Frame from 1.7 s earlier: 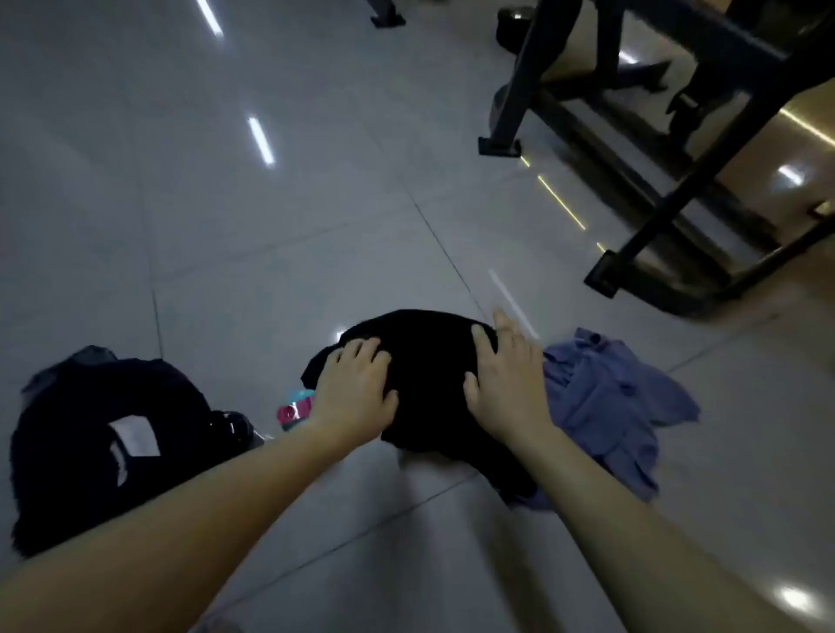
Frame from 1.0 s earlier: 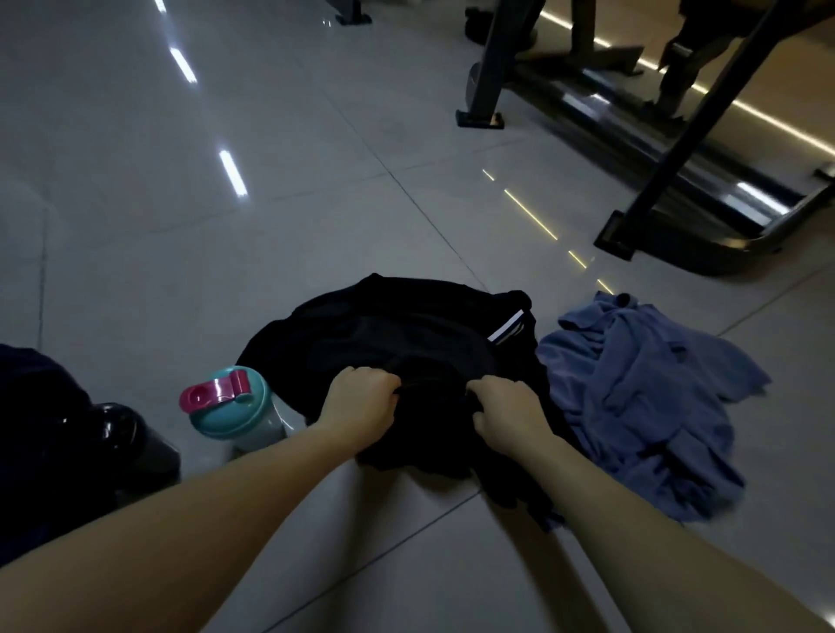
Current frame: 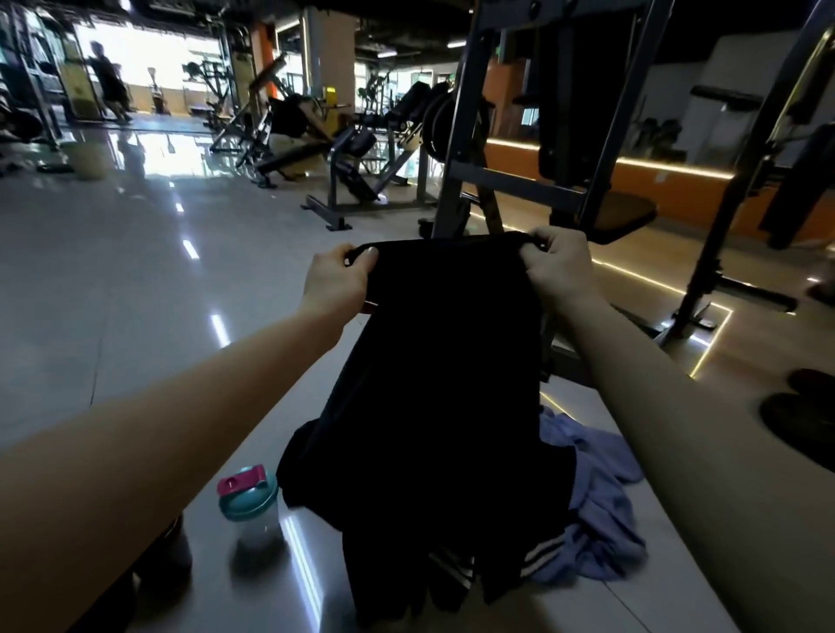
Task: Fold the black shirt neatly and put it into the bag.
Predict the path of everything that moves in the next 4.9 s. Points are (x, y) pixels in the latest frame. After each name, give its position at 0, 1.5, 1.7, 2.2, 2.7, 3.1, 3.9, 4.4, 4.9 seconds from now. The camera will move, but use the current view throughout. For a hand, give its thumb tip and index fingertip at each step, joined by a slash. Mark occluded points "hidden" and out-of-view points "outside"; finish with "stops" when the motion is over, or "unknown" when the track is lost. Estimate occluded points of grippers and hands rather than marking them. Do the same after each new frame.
black T-shirt with white sleeve stripes: (444, 392) (474, 398) (494, 432) (417, 416) (449, 386) (440, 375) (410, 428) (397, 441) (439, 415)
left hand: (371, 250)/(377, 263) (421, 308)/(407, 298) (444, 326)/(456, 317) (337, 312)/(350, 319) (472, 296)/(443, 242) (423, 327)/(427, 320) (401, 293)/(401, 297) (442, 308)/(438, 305) (380, 310)/(385, 303)
right hand: (517, 244)/(508, 252) (481, 278)/(471, 276) (460, 295)/(454, 296) (532, 315)/(525, 308) (489, 236)/(491, 208) (547, 197)/(557, 137) (572, 331)/(568, 329) (442, 354)/(437, 349) (543, 272)/(533, 270)

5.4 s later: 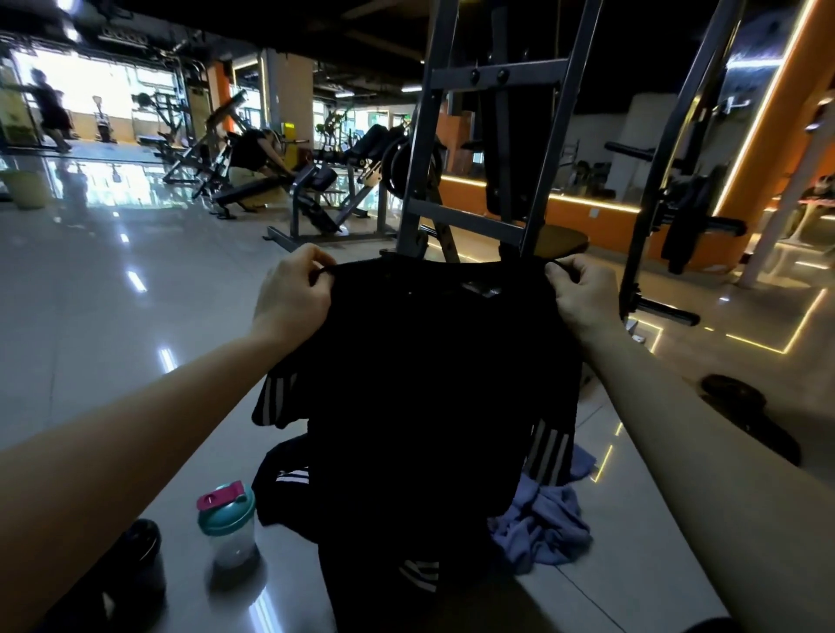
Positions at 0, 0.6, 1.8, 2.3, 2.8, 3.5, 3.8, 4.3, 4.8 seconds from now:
black T-shirt with white sleeve stripes: (424, 405) (330, 476) (406, 603) (393, 594) (406, 609) outside (393, 602) outside (384, 627)
left hand: (327, 272)/(336, 266) (338, 257)/(363, 257) (209, 339)/(214, 352) (243, 377)/(246, 385) (266, 362)/(270, 360) (326, 494)/(336, 492) (335, 475)/(337, 474) (303, 517)/(311, 501) (298, 568)/(290, 559)
right hand: (549, 262)/(540, 266) (412, 398)/(417, 404) (554, 401)/(524, 380) (576, 404)/(539, 382) (568, 360)/(534, 349) (476, 503)/(480, 513) (461, 479)/(461, 488) (439, 519)/(435, 504) (390, 555)/(386, 518)

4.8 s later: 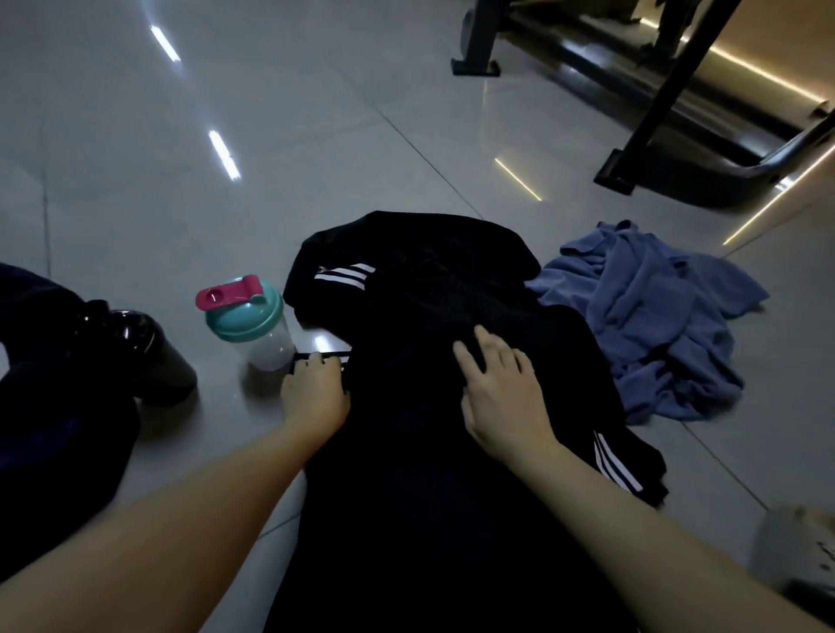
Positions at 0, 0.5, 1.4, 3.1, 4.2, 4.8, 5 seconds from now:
black T-shirt with white sleeve stripes: (450, 457) (442, 448) (454, 486) (430, 531) (419, 530) (451, 456) (453, 438)
left hand: (346, 384)/(335, 372) (302, 309)/(306, 318) (462, 378)/(449, 385) (207, 597)/(217, 572) (234, 547)/(218, 561) (460, 299)/(434, 291) (458, 264)/(457, 268)
right hand: (465, 391)/(462, 345) (467, 360)/(471, 312) (470, 363)/(476, 361) (527, 346)/(523, 339) (559, 339)/(550, 334) (536, 333)/(550, 325) (522, 312)/(541, 317)

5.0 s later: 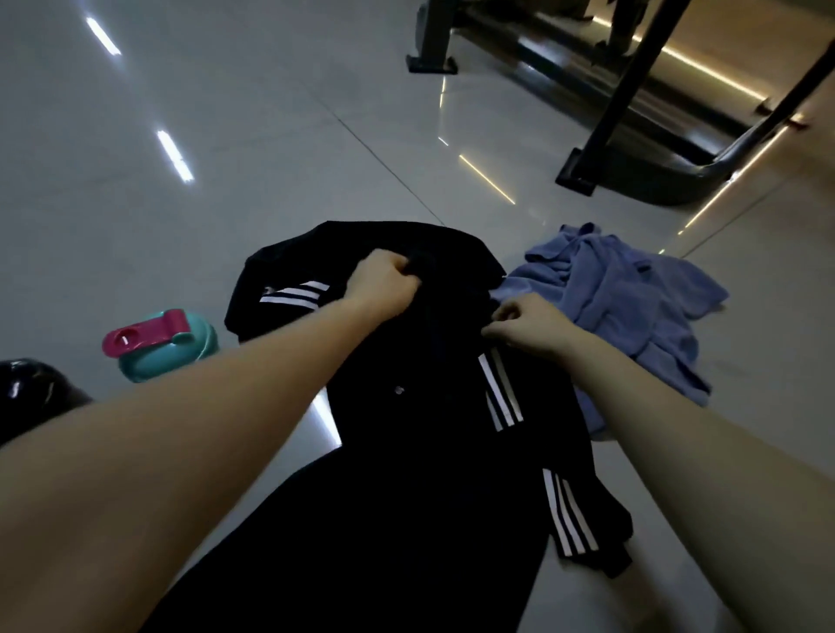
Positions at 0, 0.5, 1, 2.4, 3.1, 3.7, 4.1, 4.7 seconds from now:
black T-shirt with white sleeve stripes: (417, 476) (398, 454) (374, 514) (366, 528) (366, 564) (362, 543) (349, 550) (394, 609)
left hand: (415, 282)/(414, 287) (372, 276)/(378, 265) (278, 505)/(245, 487) outside outside (28, 593)/(42, 582) (30, 576)/(25, 553) outside
right hand: (485, 332)/(505, 337) (513, 321)/(510, 315) (408, 439)/(394, 403) (206, 588)/(235, 571) (185, 590)/(173, 598) outside outside outside

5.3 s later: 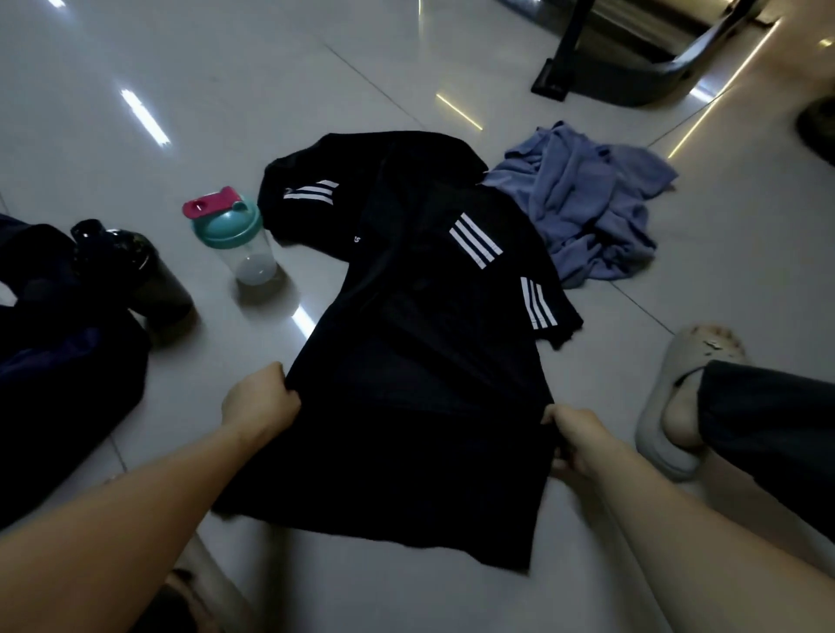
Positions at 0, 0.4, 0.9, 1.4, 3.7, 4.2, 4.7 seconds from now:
black T-shirt with white sleeve stripes: (424, 372) (429, 367) (422, 365) (417, 371) (408, 334) stops
left hand: (288, 391)/(281, 392) (287, 382)/(280, 384) (326, 372)/(302, 372) (328, 362)/(308, 364) (233, 414)/(239, 410) (284, 443)/(275, 387) (261, 427)/(255, 425)
right hand: (543, 428)/(547, 425) (557, 430)/(571, 438) (465, 378)/(460, 341) (443, 344)/(449, 340) unknown

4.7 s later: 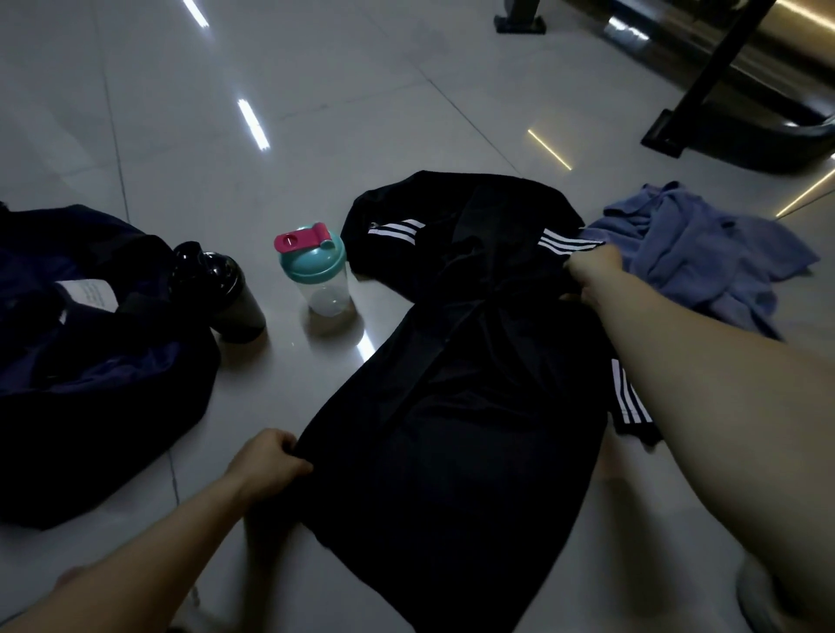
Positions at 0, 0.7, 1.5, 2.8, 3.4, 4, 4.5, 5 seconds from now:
black T-shirt with white sleeve stripes: (476, 405) (484, 429) (492, 405) (496, 368) (506, 378) (503, 396) (507, 398) (505, 379)
left hand: (307, 468)/(302, 465) (307, 544)/(292, 535) (472, 251)/(471, 221) (521, 243)/(512, 212) (513, 278)/(494, 236) (523, 308)/(517, 265) (657, 379)/(653, 379) (645, 272)/(655, 277)
right hand: (568, 261)/(576, 254) (555, 311)/(555, 296) (550, 313)/(551, 308) (607, 282)/(612, 271) (635, 306)/(671, 311) (679, 360)/(700, 368) (672, 338)/(666, 345) (628, 275)/(606, 266)

